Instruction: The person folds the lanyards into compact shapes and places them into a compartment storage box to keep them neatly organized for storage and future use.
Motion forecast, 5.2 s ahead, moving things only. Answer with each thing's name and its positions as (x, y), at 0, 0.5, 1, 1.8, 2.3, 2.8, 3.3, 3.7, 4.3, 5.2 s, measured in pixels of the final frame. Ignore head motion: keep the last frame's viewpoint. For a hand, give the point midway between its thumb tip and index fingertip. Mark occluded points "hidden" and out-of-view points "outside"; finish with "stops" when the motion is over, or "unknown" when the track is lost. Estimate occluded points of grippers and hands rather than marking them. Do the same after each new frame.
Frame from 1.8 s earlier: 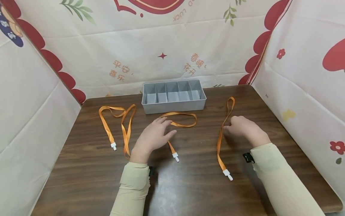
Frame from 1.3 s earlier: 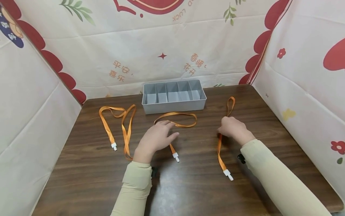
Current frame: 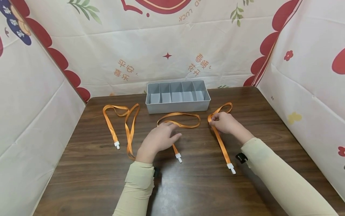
orange lanyard with white clip: (214, 127) (210, 126) (202, 126) (191, 121) (187, 121) (186, 121) (184, 120) (188, 120) (188, 120) (186, 118)
left hand: (185, 130) (186, 131) (195, 122) (197, 110) (192, 106) (191, 102) (188, 106) (193, 107) (196, 110) (195, 113)
right hand: (216, 124) (213, 131) (206, 126) (194, 110) (189, 105) (187, 107) (188, 103) stops

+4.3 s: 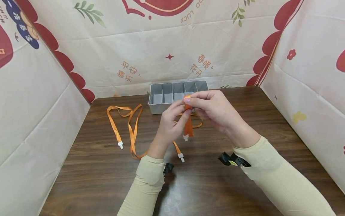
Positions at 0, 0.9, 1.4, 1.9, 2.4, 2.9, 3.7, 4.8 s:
orange lanyard with white clip: (188, 119) (187, 117) (187, 112) (185, 105) (187, 90) (187, 88) (189, 92) (182, 104)
left hand: (197, 110) (197, 113) (197, 115) (197, 116) (195, 118) (196, 118) (192, 117) (192, 109)
right hand: (190, 101) (188, 101) (189, 95) (186, 89) (189, 69) (190, 63) (195, 64) (188, 90)

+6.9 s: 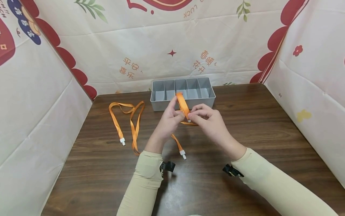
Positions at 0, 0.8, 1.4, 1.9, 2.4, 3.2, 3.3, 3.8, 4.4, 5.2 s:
orange lanyard with white clip: (183, 106) (183, 106) (186, 112) (188, 115) (190, 115) (186, 113) (187, 112) (188, 114) (187, 112) (189, 116)
left hand: (188, 103) (191, 102) (196, 110) (199, 114) (198, 116) (195, 111) (196, 111) (199, 112) (199, 113) (201, 114)
right hand: (194, 117) (195, 117) (198, 111) (196, 118) (195, 120) (197, 118) (197, 120) (195, 120) (195, 117) (194, 118)

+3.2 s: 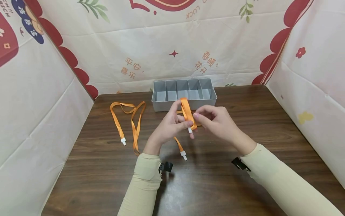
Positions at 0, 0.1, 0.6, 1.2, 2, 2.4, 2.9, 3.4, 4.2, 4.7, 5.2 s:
orange lanyard with white clip: (188, 113) (188, 113) (189, 115) (189, 113) (190, 117) (190, 118) (191, 120) (193, 116) (192, 112) (192, 109) (191, 108)
left hand: (197, 112) (198, 112) (200, 113) (201, 114) (202, 115) (203, 117) (203, 119) (200, 113) stops

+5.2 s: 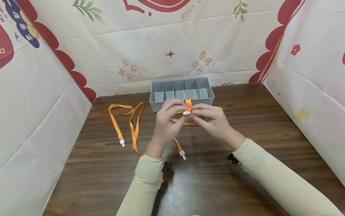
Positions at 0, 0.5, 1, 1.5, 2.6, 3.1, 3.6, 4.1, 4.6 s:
orange lanyard with white clip: (188, 107) (187, 106) (188, 107) (186, 108) (187, 109) (189, 107) (194, 97) (200, 80) (203, 77)
left hand: (196, 113) (195, 110) (195, 108) (194, 106) (194, 105) (193, 105) (180, 97) (164, 95) (161, 93)
right hand: (196, 116) (194, 117) (193, 118) (191, 118) (193, 114) (195, 110) (200, 99) (206, 83) (210, 80)

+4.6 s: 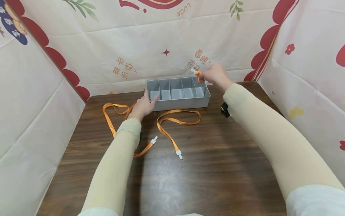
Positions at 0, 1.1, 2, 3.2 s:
orange lanyard with white clip: (199, 76) hidden hidden (200, 95)
right hand: (206, 79) (203, 88) (204, 91) (202, 75)

